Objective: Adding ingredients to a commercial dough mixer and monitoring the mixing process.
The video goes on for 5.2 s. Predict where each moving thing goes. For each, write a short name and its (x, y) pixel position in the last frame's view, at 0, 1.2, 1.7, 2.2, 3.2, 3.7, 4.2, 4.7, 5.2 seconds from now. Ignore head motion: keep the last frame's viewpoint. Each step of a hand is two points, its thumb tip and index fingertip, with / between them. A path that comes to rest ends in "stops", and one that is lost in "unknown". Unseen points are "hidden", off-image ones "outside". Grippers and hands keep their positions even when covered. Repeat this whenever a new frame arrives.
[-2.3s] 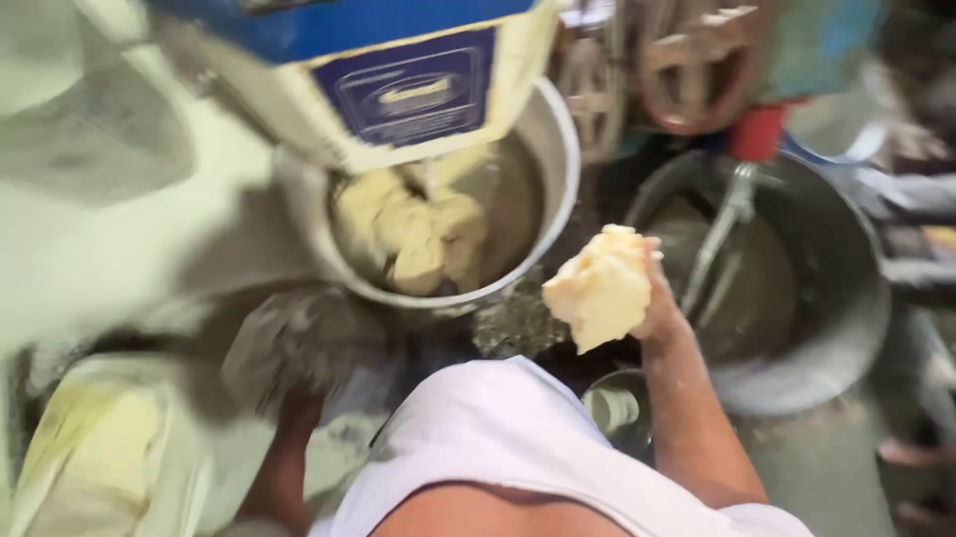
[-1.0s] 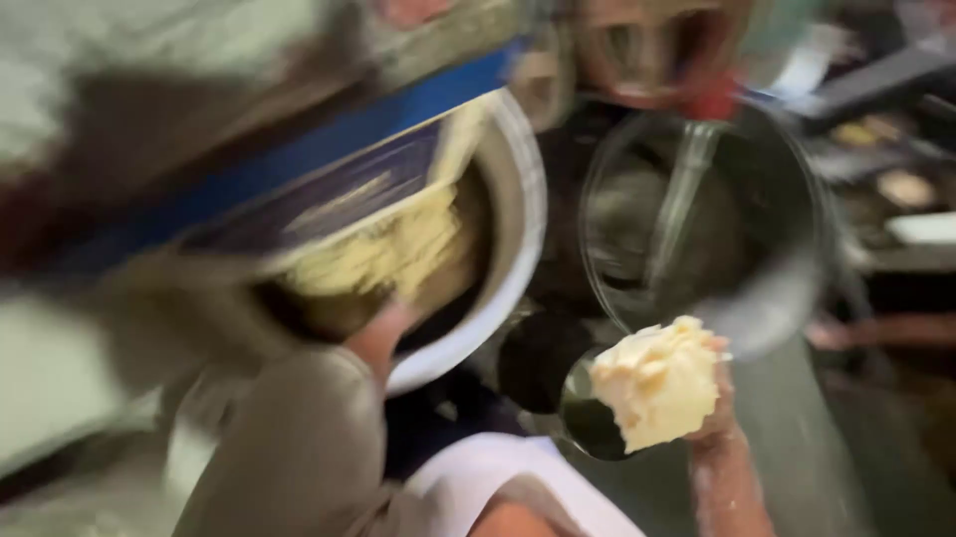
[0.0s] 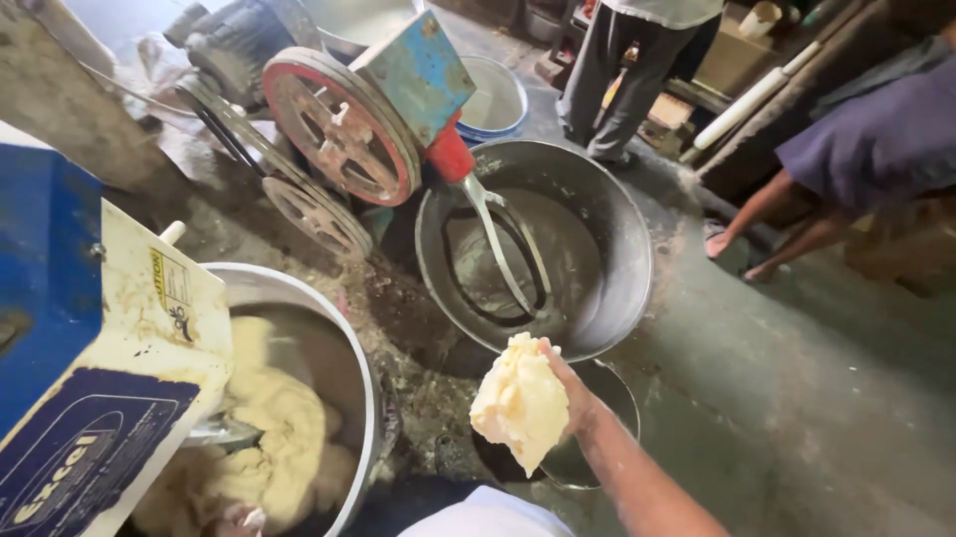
lump of pale yellow butter: (520, 403) (477, 369) (467, 383) (427, 401) (321, 339) hidden hidden hidden hidden
right hand: (544, 341)/(500, 363) (483, 305)/(444, 338) (469, 321)/(431, 364) (436, 323)/(391, 374) (286, 489)/(264, 461) (284, 474)/(282, 468) (311, 455)/(303, 454) (360, 436)/(354, 433) (378, 428)/(371, 427)

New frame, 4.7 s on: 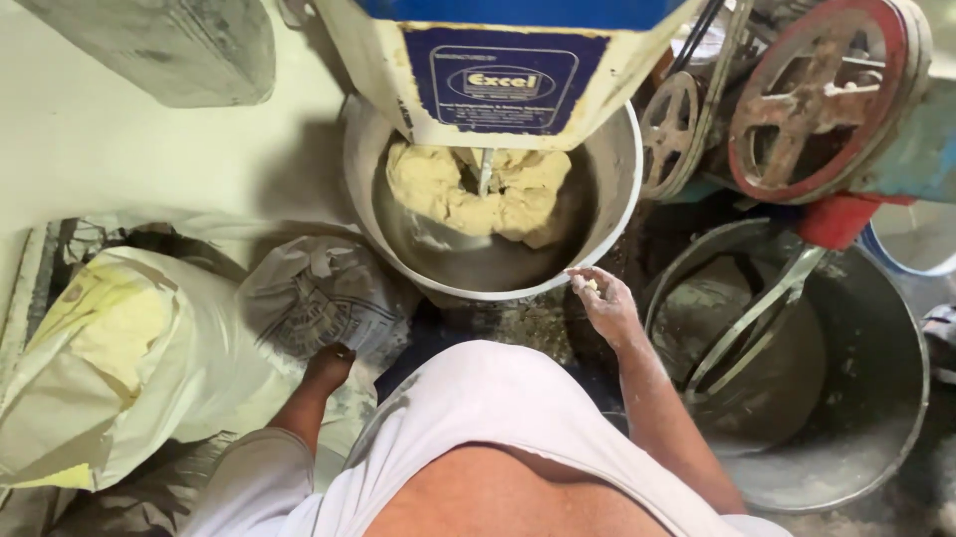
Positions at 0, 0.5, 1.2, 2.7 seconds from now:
left hand: (357, 350)/(351, 349) (377, 351)/(369, 349) (365, 385)/(360, 385) (328, 357)/(327, 358)
right hand: (575, 280)/(570, 274) (588, 291)/(580, 286) (515, 267)/(504, 258) (489, 242)/(486, 210)

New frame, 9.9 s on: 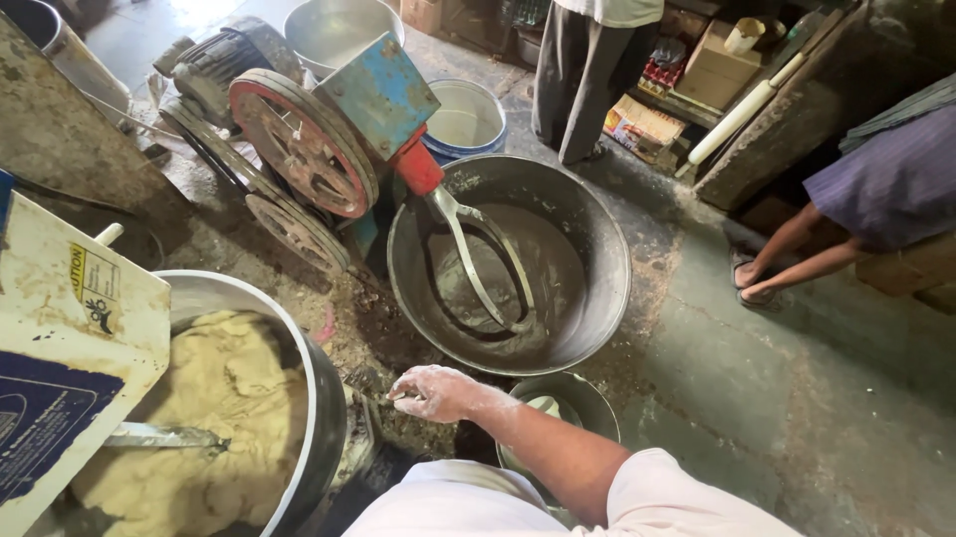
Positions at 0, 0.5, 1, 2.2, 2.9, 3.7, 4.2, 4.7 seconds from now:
right hand: (397, 408)/(393, 398) (399, 412)/(395, 401) (397, 415)/(391, 405) (350, 422)/(338, 416) (331, 433)/(318, 428) (286, 455)/(271, 449) (365, 436)/(365, 427) (502, 446)/(501, 439)

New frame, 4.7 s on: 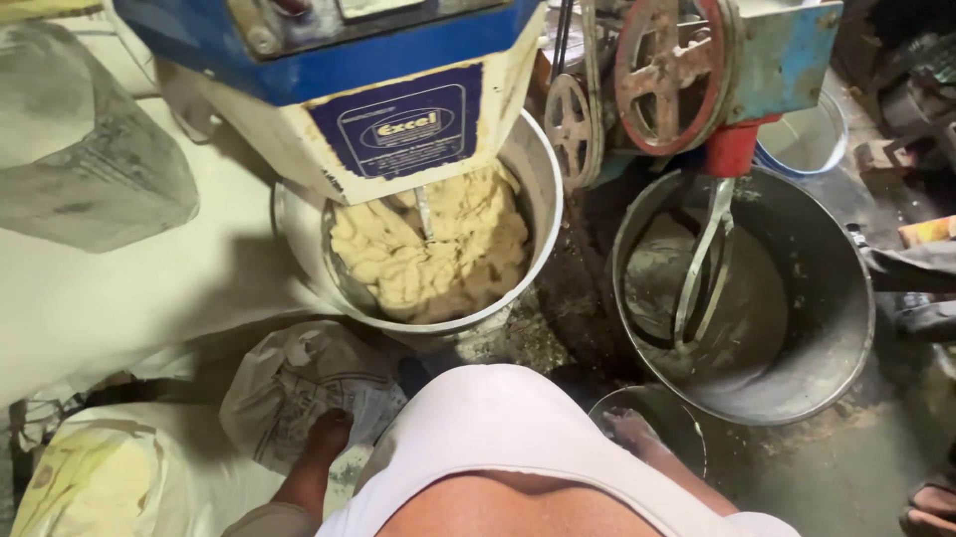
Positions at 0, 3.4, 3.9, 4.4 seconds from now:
right hand: (604, 414)/(605, 409) outside outside outside

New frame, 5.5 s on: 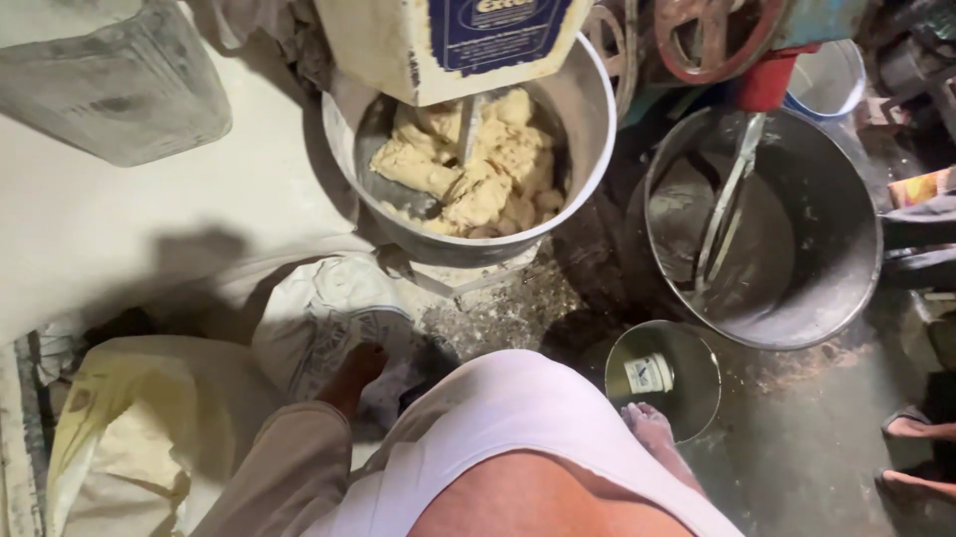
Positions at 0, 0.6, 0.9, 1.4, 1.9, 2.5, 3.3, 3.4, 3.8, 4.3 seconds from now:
left hand: (386, 351)/(384, 350) (384, 363)/(380, 363) (377, 366)/(374, 368) (402, 353)/(397, 357) (451, 329)/(439, 329) (455, 362)/(447, 365) (431, 364)/(422, 362) (428, 362)/(419, 361) (411, 354)/(404, 355) (404, 352)/(397, 351)
right hand: (629, 404)/(631, 405) (629, 370)/(628, 373) (625, 355)/(628, 354) (640, 335)/(641, 334) (657, 331)/(659, 332) (654, 305)/(653, 305) (636, 322)/(637, 326) (634, 323)/(635, 326) (626, 327)/(627, 332) (626, 337)/(626, 340)

